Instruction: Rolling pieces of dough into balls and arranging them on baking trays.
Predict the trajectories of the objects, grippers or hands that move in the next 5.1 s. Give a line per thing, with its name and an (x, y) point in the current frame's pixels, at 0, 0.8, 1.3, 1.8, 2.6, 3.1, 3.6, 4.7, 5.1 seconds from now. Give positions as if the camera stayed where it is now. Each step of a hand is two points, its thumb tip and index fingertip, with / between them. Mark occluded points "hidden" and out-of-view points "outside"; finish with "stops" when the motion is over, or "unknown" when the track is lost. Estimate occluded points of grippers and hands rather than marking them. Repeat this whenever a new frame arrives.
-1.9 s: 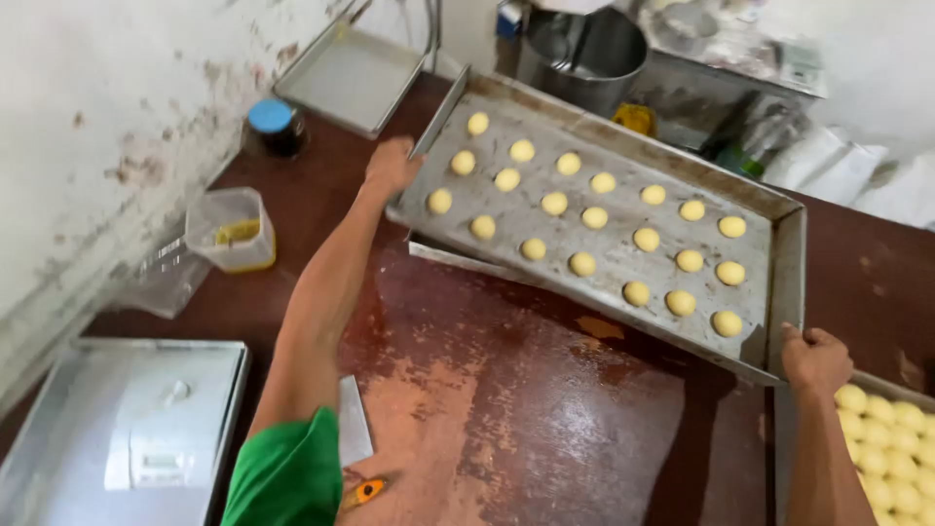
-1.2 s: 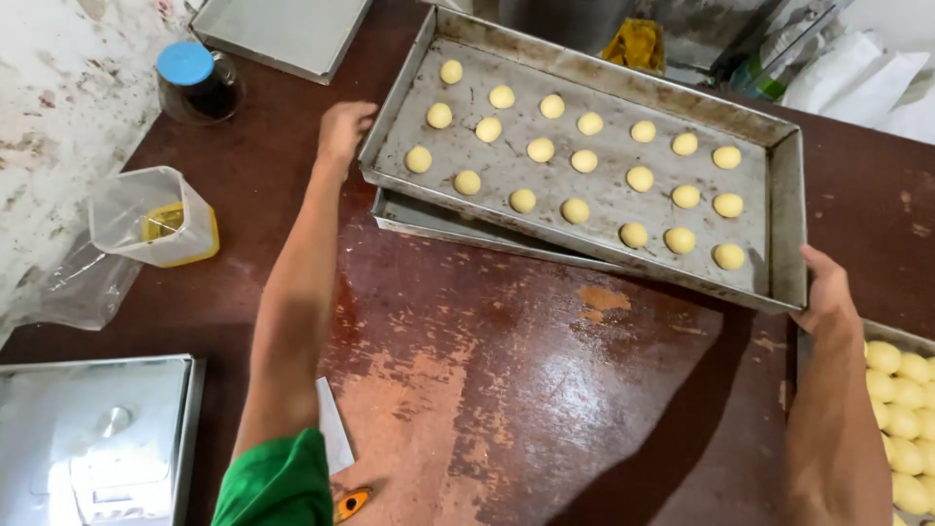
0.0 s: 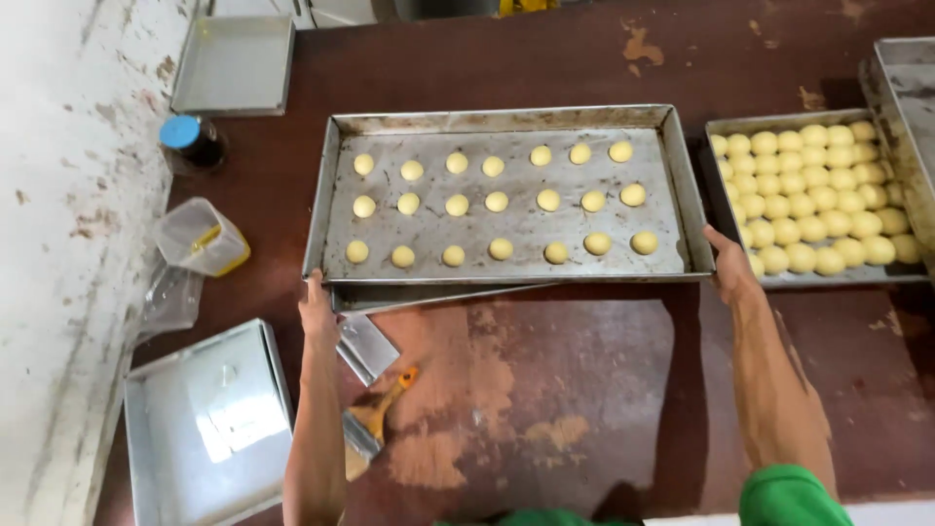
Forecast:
large metal baking tray: (504, 197) (501, 222) (495, 235) stops
yellow dough ball: (644, 243) (644, 243) (583, 316) (520, 390) hidden hidden hidden hidden hidden
yellow dough ball: (633, 194) (633, 194) (606, 224) (499, 382) (470, 404) (457, 414) hidden hidden hidden
left hand: (315, 267)/(333, 269) (315, 286)/(325, 309) (368, 392)/(352, 384) (534, 399)/(536, 382) (493, 487)/(511, 441) (471, 468)/(479, 449) (496, 421)/(493, 405) (503, 462)/(505, 448) (511, 459)/(511, 446)
right hand: (706, 225)/(688, 222) (691, 243)/(710, 221) (618, 239)/(620, 222) (549, 417)/(533, 386) (620, 441)/(622, 436) (605, 428)/(607, 424) (585, 380)/(591, 374) (585, 428)/(584, 418) (569, 427)/(569, 413)

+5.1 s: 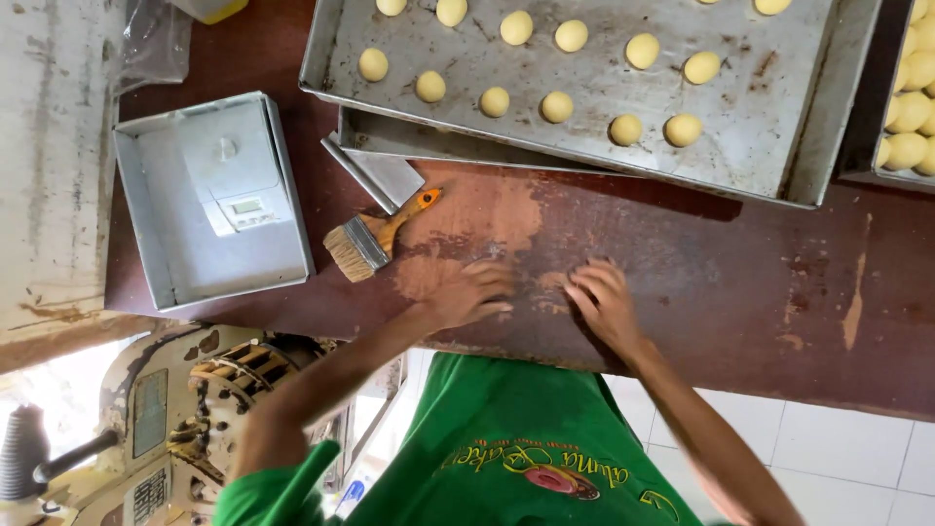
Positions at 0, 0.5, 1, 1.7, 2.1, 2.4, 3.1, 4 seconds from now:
left hand: (507, 309)/(510, 295) (486, 308)/(493, 301) (466, 281)/(485, 277) (526, 293)/(531, 269) (536, 284)/(540, 259) (510, 245)/(517, 227) (495, 301)/(498, 286) (472, 310)/(479, 288)
right hand: (575, 291)/(580, 279) (594, 306)/(596, 296) (618, 283)/(623, 276) (584, 267)/(593, 252) (558, 267)/(566, 241) (618, 231)/(628, 221) (591, 291)/(590, 278) (592, 283)/(594, 271)

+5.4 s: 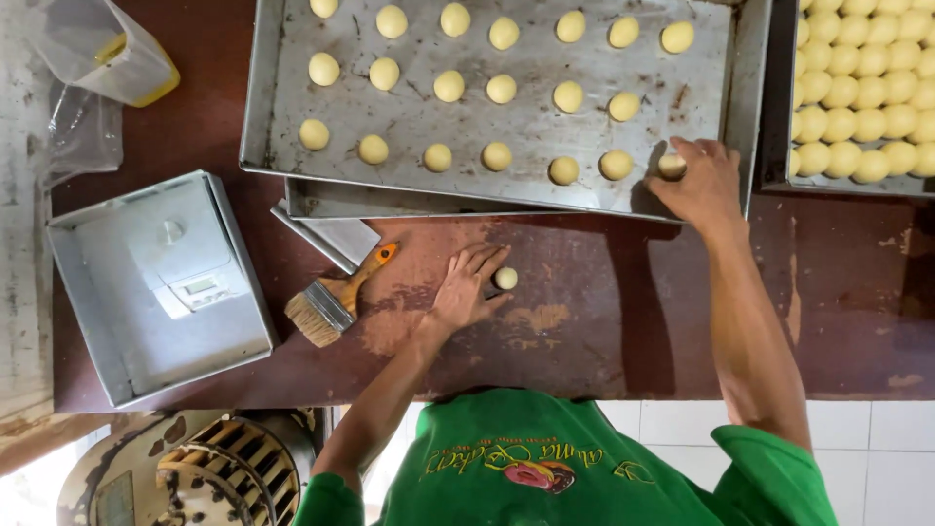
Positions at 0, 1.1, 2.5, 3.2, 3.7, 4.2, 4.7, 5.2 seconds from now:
yellow dough ball: (505, 278) (673, 106) (680, 101) stops
yellow dough ball: (676, 37) (676, 37) (574, 301) hidden hidden hidden (588, 289) (581, 278)
yellow dough ball: (624, 31) (624, 31) (488, 303) hidden hidden hidden (430, 319) hidden
left hand: (506, 301)/(506, 251) (456, 271)/(449, 245) (501, 313)/(508, 298) (454, 317)/(450, 279) (491, 357)/(490, 318) (453, 351)/(457, 328) (451, 334)/(452, 323) (426, 297)/(440, 277)
right hand: (659, 175)/(675, 145) (668, 109)/(684, 87) (572, 296)/(560, 294) (587, 281)/(592, 279) (526, 314)/(532, 285) (557, 309)/(553, 309) (586, 289)/(591, 281) (569, 262)/(581, 248)

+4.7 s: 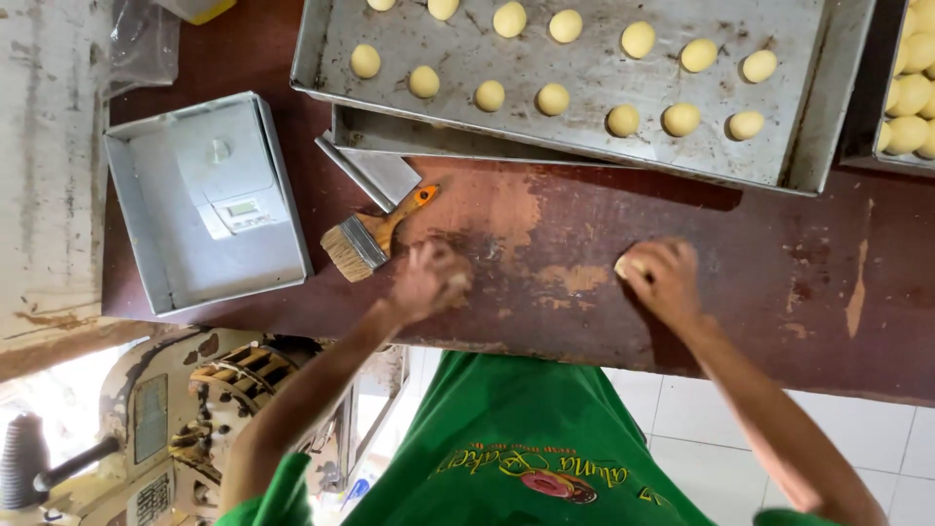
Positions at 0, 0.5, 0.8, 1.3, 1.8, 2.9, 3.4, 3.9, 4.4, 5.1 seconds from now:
yellow dough ball: (625, 267) (620, 255) (615, 254) (607, 252) (598, 251) hidden hidden hidden hidden hidden
left hand: (477, 297)/(479, 286) (457, 258)/(473, 239) (498, 290)/(505, 273) (478, 282)/(484, 273) (462, 266)/(483, 260) (527, 248)/(532, 230) (527, 271)/(535, 233) (532, 282)/(537, 258) (523, 297)/(531, 280) (515, 225)/(516, 212)
right hand: (622, 269)/(628, 260) (609, 238)/(624, 224) (573, 284)/(578, 268) (590, 268)/(591, 264) (594, 250)/(590, 245) (555, 221)/(564, 213) (540, 239)/(552, 230) (546, 250)/(558, 239) (566, 266)/(571, 258) (612, 210)/(629, 192)

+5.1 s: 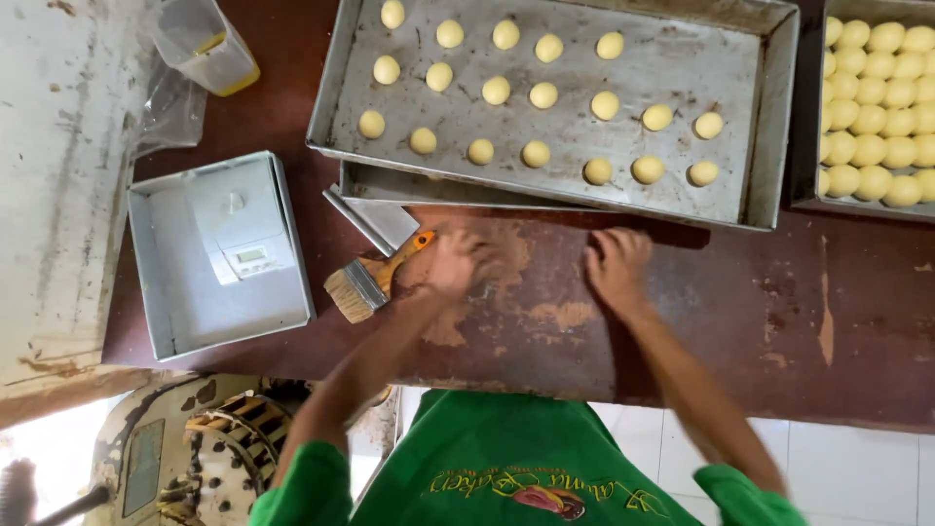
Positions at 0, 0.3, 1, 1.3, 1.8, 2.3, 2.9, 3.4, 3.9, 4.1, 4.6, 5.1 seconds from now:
yellow dough ball: hidden hidden hidden (594, 289) (582, 298) (569, 307) (714, 85) (696, 77) (684, 80) stops
yellow dough ball: hidden hidden hidden (457, 283) hidden hidden (480, 252) (475, 247) (502, 247) (557, 161) (631, 75) (629, 81)
yellow dough ball: (657, 117) (657, 117) (657, 117) (657, 117) (657, 117) (657, 117) (657, 117) (657, 117) (657, 117) (657, 117) (657, 117) (646, 144)
left hand: (497, 271)/(497, 260) (474, 318)/(481, 302) (514, 284)/(505, 265) (466, 294)/(469, 281) (512, 315)/(511, 293) (499, 317)/(499, 291) (498, 280)/(486, 237) (479, 269)/(476, 246) (513, 276)/(495, 242) (513, 278)/(489, 238) (503, 282)/(496, 263) (505, 286)/(499, 268)
right hand: (582, 253)/(596, 236) (585, 302)/(584, 292) (549, 262)/(560, 262) (594, 290)/(595, 280) (534, 308)/(538, 296) (551, 318)/(554, 305) (717, 79)/(722, 68) (684, 80)/(709, 47) (507, 271)/(495, 241) (564, 179)/(562, 148) (634, 86)/(639, 67) (642, 149)/(639, 143)

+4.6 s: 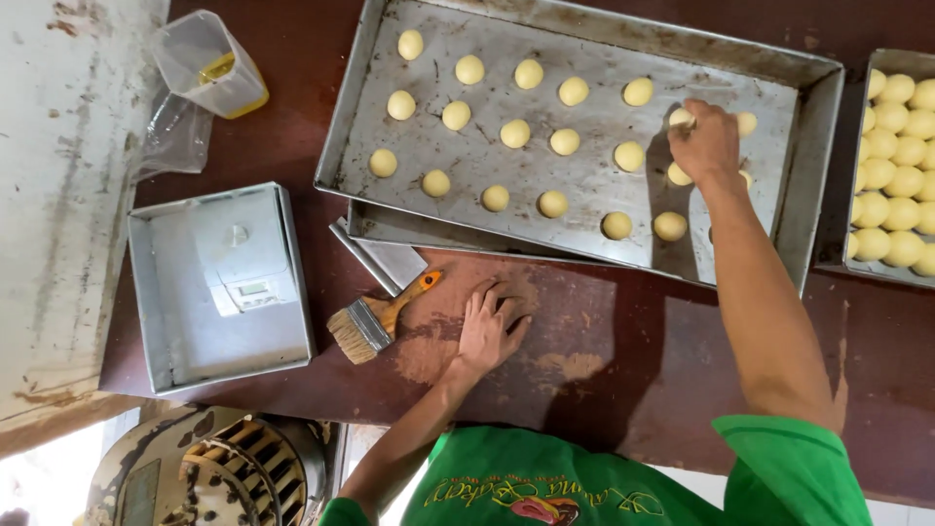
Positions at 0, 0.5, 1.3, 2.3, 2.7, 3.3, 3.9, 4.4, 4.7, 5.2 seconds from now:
yellow dough ball: (679, 172) (690, 196) (593, 375) (599, 359) (602, 353) hidden hidden (598, 365) hidden hidden
yellow dough ball: (669, 225) (669, 225) (502, 324) (480, 335) (472, 340) hidden hidden hidden hidden hidden
left hand: (526, 321)/(520, 301) (528, 325)/(522, 306) (500, 321)/(511, 307) (487, 359)/(484, 330) (480, 393)/(484, 366) (501, 319)/(507, 300) (513, 396)/(517, 367) (486, 385)/(494, 363) (547, 414)/(556, 402) (520, 378)/(537, 368)
right hand: (678, 127)/(686, 107) (684, 196)/(680, 188) (594, 365)/(590, 348) (606, 374)/(611, 362) (580, 378)/(577, 367) (603, 327)/(615, 318) (561, 354)/(570, 341) (594, 380)/(582, 359) (635, 408)/(633, 395) (635, 387)/(643, 389)

